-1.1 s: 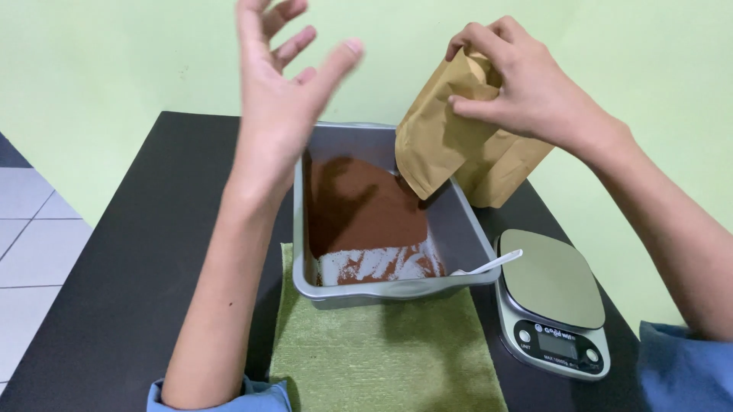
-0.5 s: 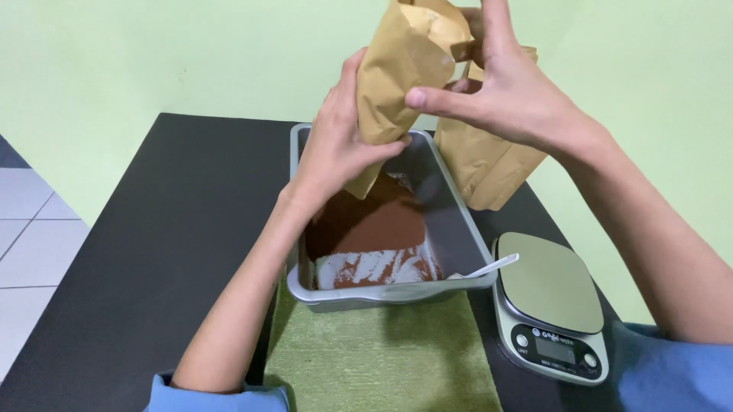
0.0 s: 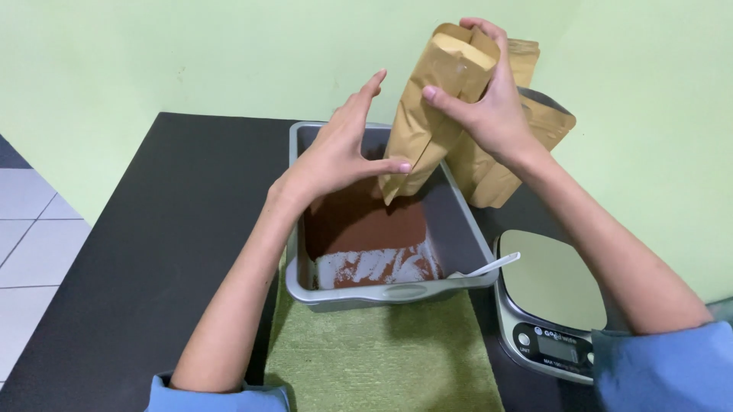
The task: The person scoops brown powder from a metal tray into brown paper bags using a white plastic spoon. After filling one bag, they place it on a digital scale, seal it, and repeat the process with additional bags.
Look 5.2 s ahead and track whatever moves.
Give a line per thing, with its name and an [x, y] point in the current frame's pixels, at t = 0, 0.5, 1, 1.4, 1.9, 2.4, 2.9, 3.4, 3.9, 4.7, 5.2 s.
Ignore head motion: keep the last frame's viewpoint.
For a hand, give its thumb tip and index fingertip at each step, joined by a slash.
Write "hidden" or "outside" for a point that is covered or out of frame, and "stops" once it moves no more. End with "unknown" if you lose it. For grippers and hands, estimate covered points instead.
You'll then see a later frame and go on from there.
brown paper pouch: [438, 109] [441, 105] [448, 103] [451, 100] [430, 113] [441, 144] [516, 93] [497, 155] stops
brown paper pouch: [529, 143] [529, 143] [529, 143] [529, 143] [529, 143] [529, 143] [529, 143] [529, 143] [551, 125] [469, 18] [310, 43]
left hand: [414, 174]/[385, 74] [403, 169]/[388, 85] [401, 173]/[386, 87] [402, 173]/[386, 90] [409, 183]/[392, 93] [403, 154]/[411, 70] [323, 80]/[441, 54] [336, 51]/[329, 67] [312, 40]/[304, 55] [464, 171]/[377, 15] [358, 66]/outside
right hand: [422, 93]/[463, 26] [442, 71]/[484, 32] [440, 67]/[482, 32] [439, 71]/[483, 28] [420, 89]/[460, 32] [519, 84]/[441, 82] [543, 111]/[553, 124] [494, 190]/[499, 203] [544, 142]/[553, 144] [516, 32]/[528, 77] [413, 206]/[441, 177]

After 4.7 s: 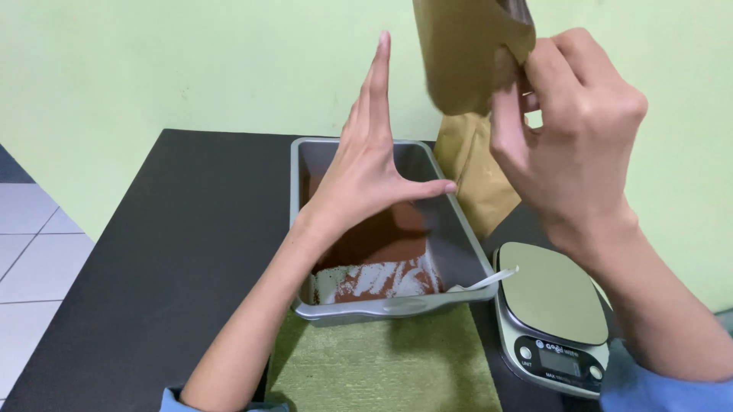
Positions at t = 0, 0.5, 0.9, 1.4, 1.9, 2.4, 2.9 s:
brown paper pouch: [470, 51] [320, 66] [224, 52] [276, 126] [271, 132] stops
white plastic spoon: [481, 283] [481, 283] [450, 284] [367, 225] [352, 192] [397, 214] [373, 237]
left hand: [465, 184]/[382, 40] [362, 85]/[230, 17] [271, 67]/[136, 3] [318, 141]/[267, 71] [276, 122]/[273, 77] [278, 124]/[279, 80] [278, 126]/[281, 80]
right hand: [512, 55]/[525, 97] [416, 217]/[443, 189] [448, 283]/[479, 281] [376, 233]/[382, 234] [363, 184]/[374, 187] [406, 210]/[418, 216] [390, 221]/[393, 219]

